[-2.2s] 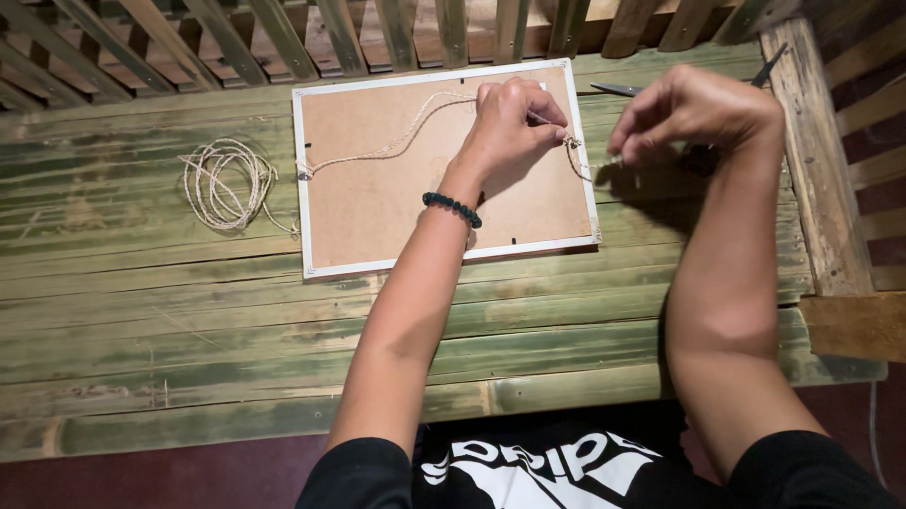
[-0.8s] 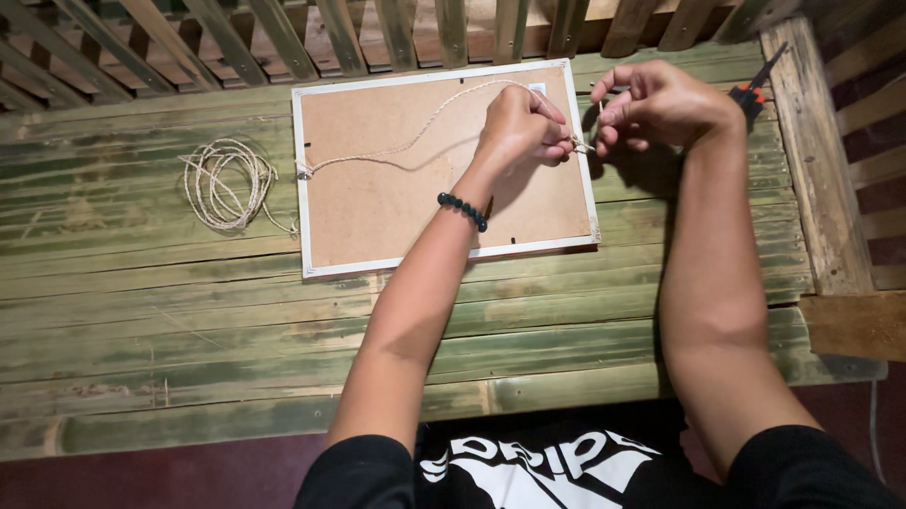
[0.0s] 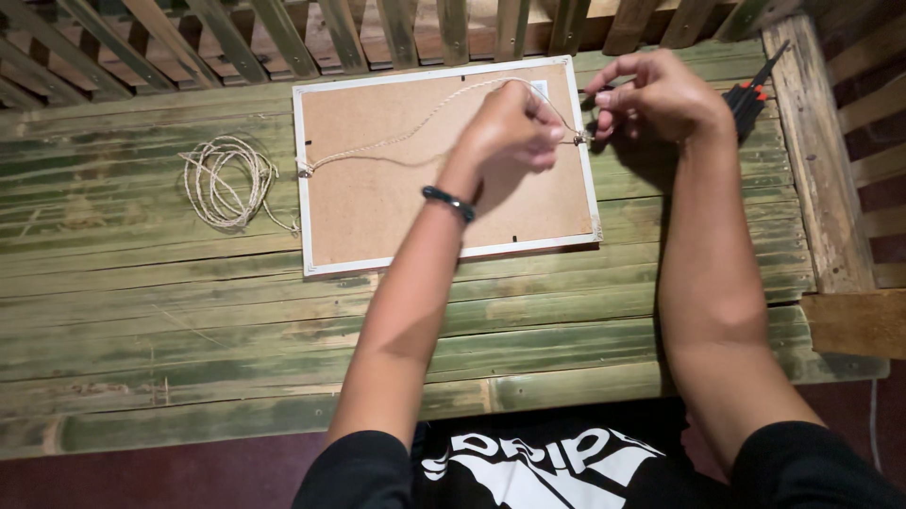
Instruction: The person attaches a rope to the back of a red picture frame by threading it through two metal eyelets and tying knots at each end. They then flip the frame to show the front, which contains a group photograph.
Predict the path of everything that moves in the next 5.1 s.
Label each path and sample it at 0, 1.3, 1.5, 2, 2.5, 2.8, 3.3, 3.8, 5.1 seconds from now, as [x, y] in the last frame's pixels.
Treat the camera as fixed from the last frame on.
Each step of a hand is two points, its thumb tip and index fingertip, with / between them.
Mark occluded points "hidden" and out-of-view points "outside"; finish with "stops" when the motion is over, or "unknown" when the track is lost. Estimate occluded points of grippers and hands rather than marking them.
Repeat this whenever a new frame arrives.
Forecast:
red picture frame: [446, 164] [459, 154] [467, 150] [471, 144] [476, 121] [513, 28] [488, 47] [486, 88] [502, 15]
short hanging rope: [442, 106] [470, 148] [475, 136] [483, 121] [475, 68] hidden hidden hidden hidden
left hand: [560, 136]/[554, 137] [303, 111]/[296, 90] [302, 109]/[292, 71] [315, 113]/[295, 61] [303, 55]/[290, 47] [296, 49]/[292, 56] [293, 63]/[289, 60] [298, 69]/[302, 58] [388, 73]/outside
right hand: [602, 99]/[591, 91] [604, 97]/[604, 81] [612, 80]/[615, 64] [609, 83]/[618, 56] [616, 85]/[604, 71] [645, 60]/[637, 73] outside/[653, 37] outside/[657, 23] [618, 23]/outside

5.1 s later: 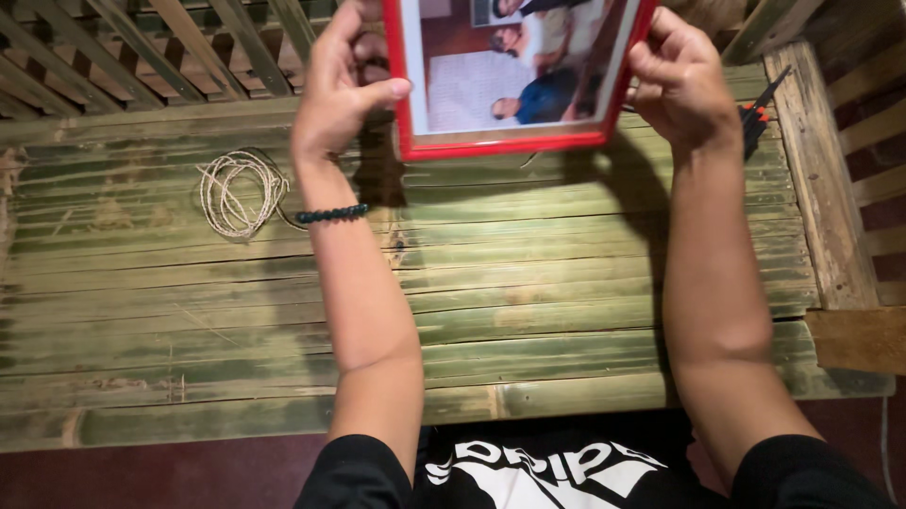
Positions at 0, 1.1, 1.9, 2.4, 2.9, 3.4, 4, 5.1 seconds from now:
red picture frame: [521, 35] [529, 105] [514, 153] stops
left hand: [409, 86]/[397, 12] [371, 41]/outside [363, 80]/[374, 77] [368, 80]/[376, 71] stops
right hand: [631, 44]/[617, 21] [724, 8]/[698, 46] [660, 97]/[648, 103] [672, 106]/[649, 99] stops

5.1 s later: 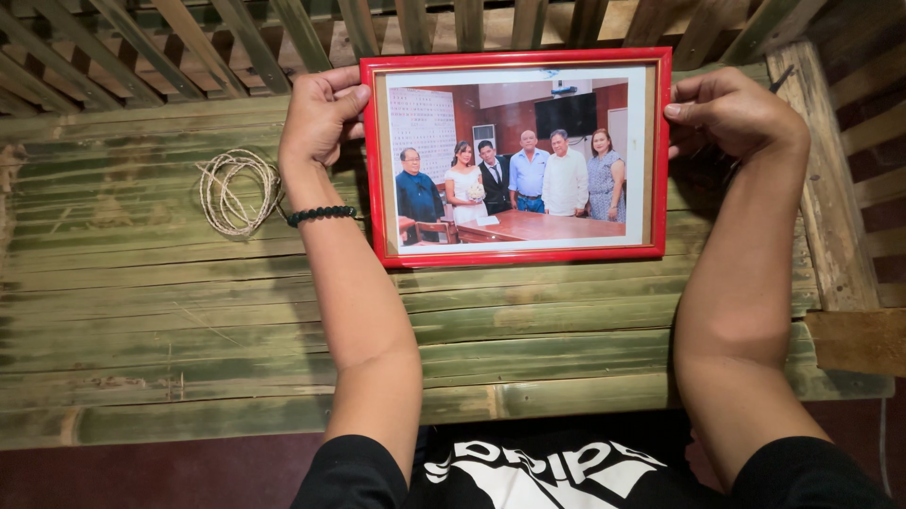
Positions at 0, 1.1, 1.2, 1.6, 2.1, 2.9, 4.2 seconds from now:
red picture frame: [517, 157] [520, 163] [520, 162] [516, 119] [525, 111] [508, 157] [491, 144]
short hanging rope: hidden hidden hidden hidden [349, 184] hidden [597, 108]
left hand: [368, 86]/[376, 72] [376, 105]/[385, 85] [377, 106]/[383, 81] [351, 64]/[343, 18] [357, 47]/outside [358, 54]/[410, 51] [631, 1]/[623, 18]
right hand: [670, 106]/[647, 100] [665, 109]/[651, 105] [665, 106]/[651, 101] [701, 55]/[693, 54] [705, 33]/[695, 26] [626, 85]/[617, 87] [709, 20]/[695, 22]

